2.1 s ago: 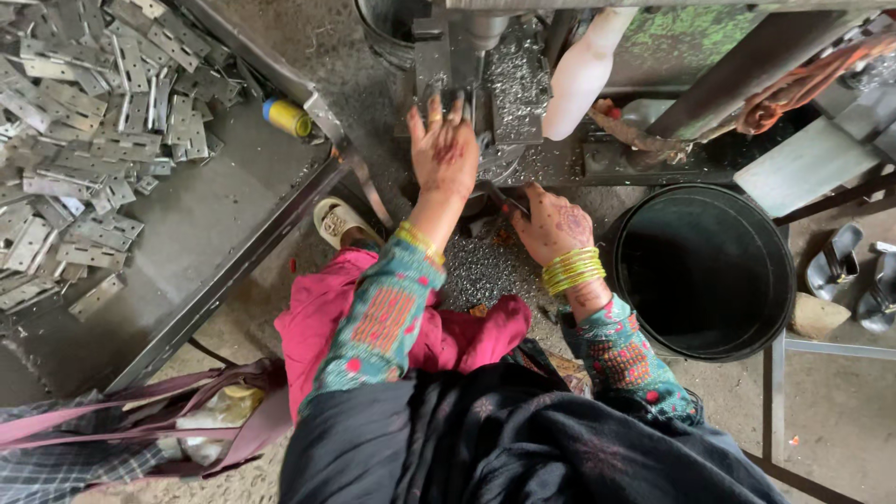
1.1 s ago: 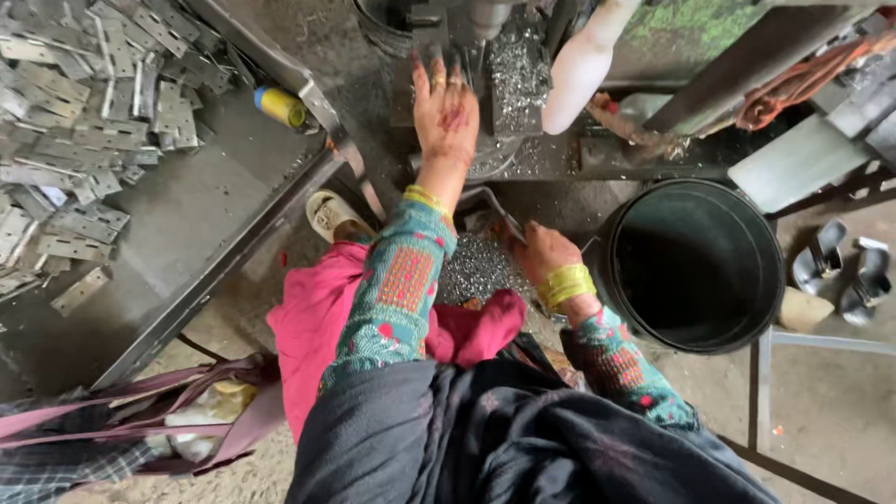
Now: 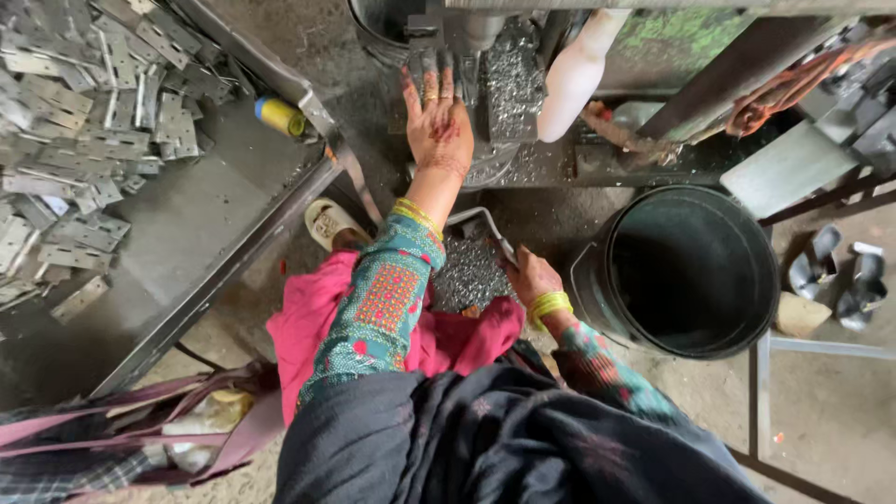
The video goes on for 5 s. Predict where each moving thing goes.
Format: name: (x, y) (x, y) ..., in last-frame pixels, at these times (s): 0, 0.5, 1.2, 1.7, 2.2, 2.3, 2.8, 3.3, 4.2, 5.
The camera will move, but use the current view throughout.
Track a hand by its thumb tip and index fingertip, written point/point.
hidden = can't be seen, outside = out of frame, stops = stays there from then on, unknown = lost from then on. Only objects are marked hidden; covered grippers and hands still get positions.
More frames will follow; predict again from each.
bent metal lever handle: (498, 235) (501, 228) (503, 235) (497, 192) (487, 172) (487, 173) (486, 180) (490, 180) (494, 200) (492, 203)
steel hinge: hidden hidden hidden hidden hidden hidden hidden hidden (210, 204) (496, 227)
left hand: (454, 110)/(450, 90) (459, 87)/(449, 57) (460, 81)/(451, 66) (250, 149)/(237, 118) (252, 119)/(240, 70) (249, 121)/(246, 78) (237, 151)/(246, 127) (259, 88)/(238, 72) (222, 215)/(196, 198) (490, 228)/(493, 221)
right hand: (505, 256)/(517, 251) (506, 257)/(523, 254) (505, 262)/(522, 255) (522, 186)/(539, 179) (507, 180)/(521, 171) (506, 180)/(520, 172) (510, 176)/(525, 174) (521, 182)/(537, 175) (507, 219)/(522, 215) (515, 241)/(518, 214)

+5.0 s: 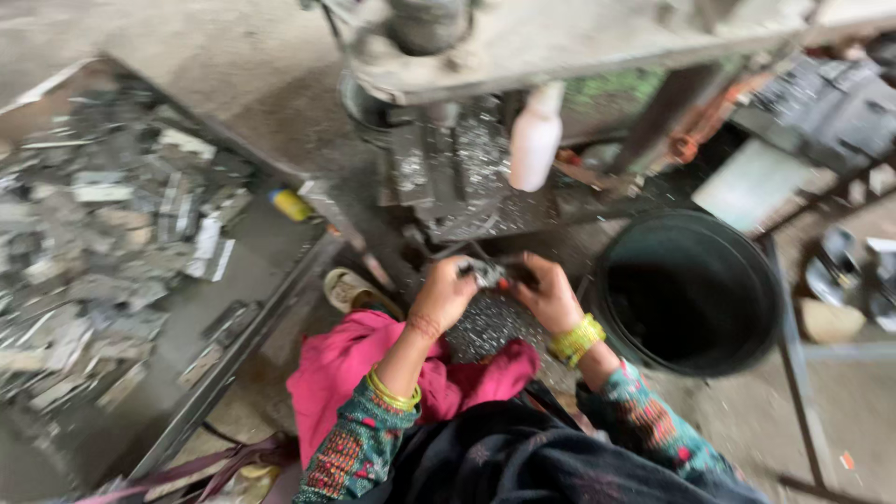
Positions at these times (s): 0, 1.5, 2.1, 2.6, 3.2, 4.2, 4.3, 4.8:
bent metal lever handle: (479, 252) (484, 257) (495, 283) (494, 275) (481, 251) (481, 248) (482, 249) (496, 281)
steel hinge: (486, 273) (442, 182) (438, 166) (429, 144) (431, 148) (442, 170) (440, 171) (438, 164)
left hand: (481, 274)/(483, 269) (442, 202)/(440, 193) (437, 190)/(433, 183) (436, 174)/(435, 165) (443, 189)/(436, 179) (448, 200)/(445, 191) (445, 201)/(443, 190) (428, 184)/(417, 172)
right hand: (506, 283)/(505, 259) (487, 293)/(504, 261) (503, 307)/(518, 301) (506, 304)/(521, 295) (502, 263)/(517, 242) (495, 253)/(505, 236) (497, 256)/(507, 237) (501, 303)/(519, 298)

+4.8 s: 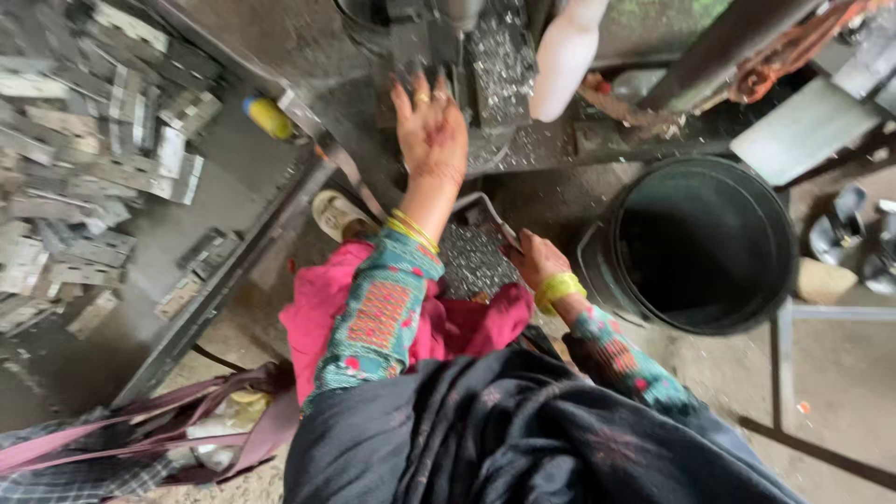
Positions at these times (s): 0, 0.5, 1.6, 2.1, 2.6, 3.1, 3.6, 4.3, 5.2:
bent metal lever handle: (498, 220) (499, 214) (498, 222) (504, 222) (511, 191) (484, 186) (505, 190) (486, 163) (499, 222)
steel hinge: (445, 78) (444, 73) (441, 58) (430, 42) hidden hidden hidden hidden hidden
steel hinge: (199, 249) (199, 249) (199, 249) (199, 249) (180, 241) (259, 192) (428, 222) (400, 138) (447, 77)
left hand: (432, 104)/(420, 87) (432, 100)/(425, 79) (448, 103)/(446, 95) (449, 81)/(444, 64) (208, 232)/(197, 226) (279, 202)/(273, 172) (422, 210)/(413, 179) (406, 159)/(409, 128) (449, 111)/(448, 102)
right hand: (503, 245)/(521, 240) (507, 243)/(524, 242) (503, 250)/(521, 245) (505, 250)/(520, 246) (527, 182)/(544, 178) (468, 211)/(464, 193) (454, 232)/(445, 207) (506, 163)/(518, 147) (506, 253)/(522, 249)

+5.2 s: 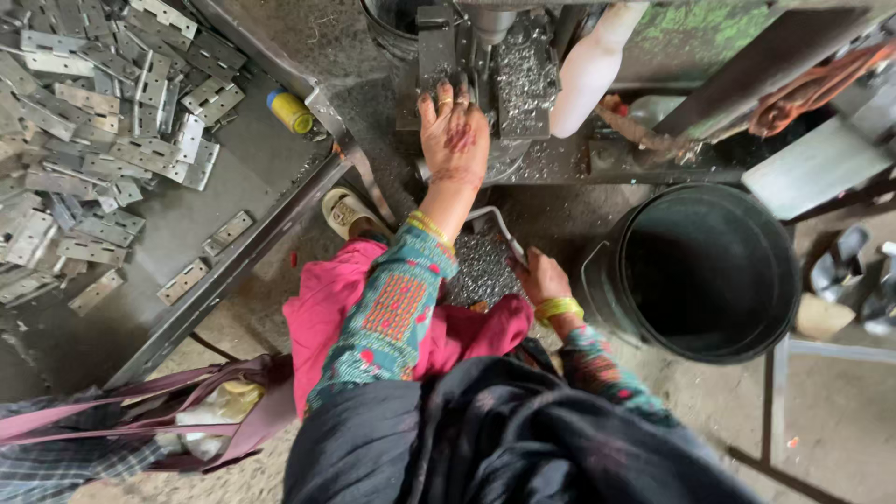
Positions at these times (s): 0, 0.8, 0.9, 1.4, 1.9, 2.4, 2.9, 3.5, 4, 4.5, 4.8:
bent metal lever handle: (507, 232) (506, 232) (506, 232) (510, 228) (505, 196) (500, 195) (507, 214) (507, 229) stops
steel hinge: (469, 87) (465, 67) (459, 62) (470, 95) (483, 132) (468, 122) (470, 86) (470, 87) (472, 83) (469, 71) (468, 64)
left hand: (467, 120)/(467, 110) (474, 108)/(467, 87) (467, 109)/(463, 93) (469, 84)/(461, 70) (478, 147)/(481, 110) (461, 138)/(457, 116) (466, 120)/(461, 97) (467, 117)/(458, 95) (463, 113)/(455, 84) (467, 113)/(460, 86) (449, 95)/(445, 57)
right hand: (511, 263)/(527, 261) (513, 260)/(530, 256) (508, 261)/(523, 253) (510, 260)/(527, 256) (527, 192)/(541, 181) (520, 195)/(538, 181) (522, 244)/(534, 224) (510, 255)/(528, 253) (513, 262)/(528, 260) (513, 255)/(527, 255) (514, 263)/(527, 258)

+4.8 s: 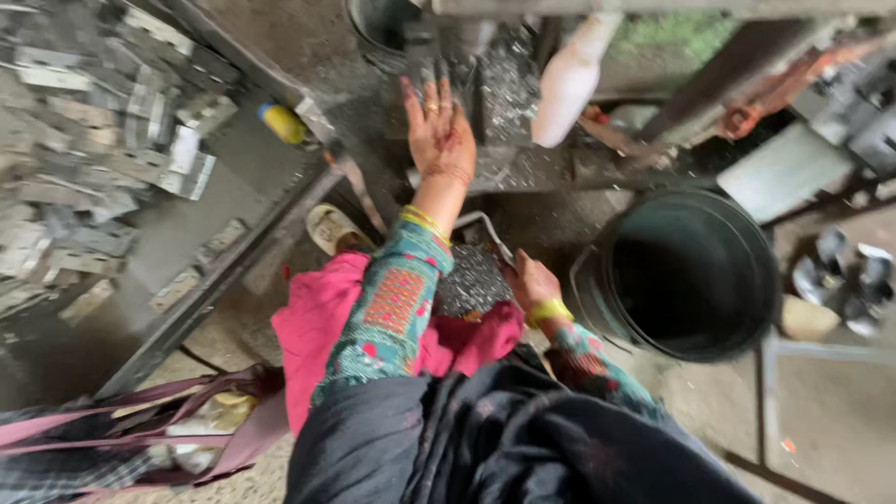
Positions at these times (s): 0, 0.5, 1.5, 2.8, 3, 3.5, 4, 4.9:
bent metal lever handle: (497, 239) (498, 238) (489, 204) hidden hidden (494, 220) (486, 208) (484, 210)
steel hinge: (221, 241) (221, 241) (218, 201) (505, 203) (514, 208) (461, 130) (442, 128) (446, 125)
left hand: (436, 106)/(432, 70) (455, 85)/(446, 67) (231, 208)/(215, 193) (487, 206)/(489, 187) (493, 230)/(502, 184) (447, 154)/(461, 121) (447, 162)/(437, 138) (450, 150)/(445, 139)
right hand: (504, 269)/(516, 265) (505, 268)/(518, 263) (506, 218)/(520, 199) (511, 223)/(512, 196) (515, 223)/(515, 193) (522, 211)/(532, 193) (493, 233)/(507, 217) (479, 251)/(502, 216)

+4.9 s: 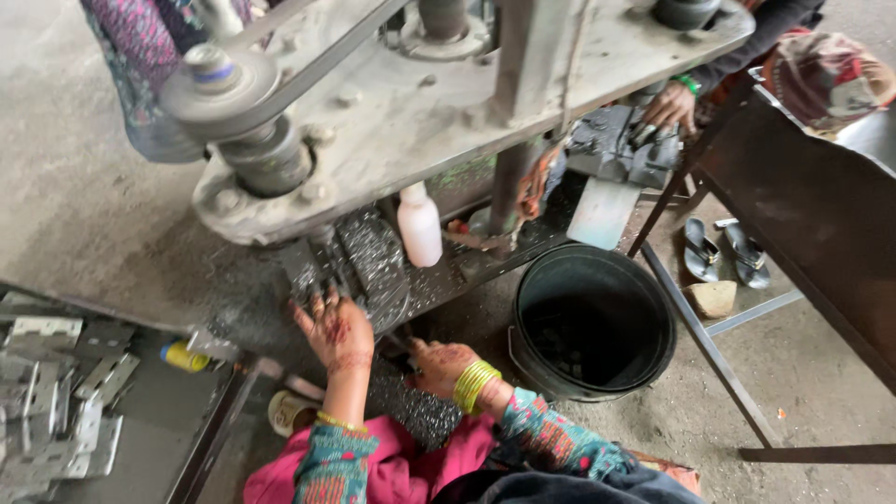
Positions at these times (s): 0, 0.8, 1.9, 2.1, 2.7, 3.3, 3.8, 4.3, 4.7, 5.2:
bent metal lever handle: (399, 344) (407, 344) (405, 345) (408, 344) (419, 353) (425, 363) (418, 365) (391, 336) (399, 335) (409, 344)
steel hinge: (335, 293) (340, 279) (340, 282) (340, 283) (338, 271) (326, 267) (318, 257) (338, 314) (332, 284) (335, 269)
left hand: (349, 308)/(343, 300) (348, 296)/(342, 286) (347, 300)/(343, 291) (347, 299)/(341, 284) (346, 293)/(335, 280) (332, 280)/(321, 264) (334, 285)/(325, 268) (357, 346)/(341, 313) (357, 296)/(340, 285) (340, 283)/(326, 266)
right hand: (409, 383)/(418, 341) (427, 366)/(427, 337) (414, 374)/(423, 347) (420, 374)/(430, 351) (429, 377)/(437, 352) (441, 389)/(451, 373) (433, 387)/(448, 378) (398, 332)/(407, 317) (407, 335)/(415, 325) (427, 362)/(434, 343)

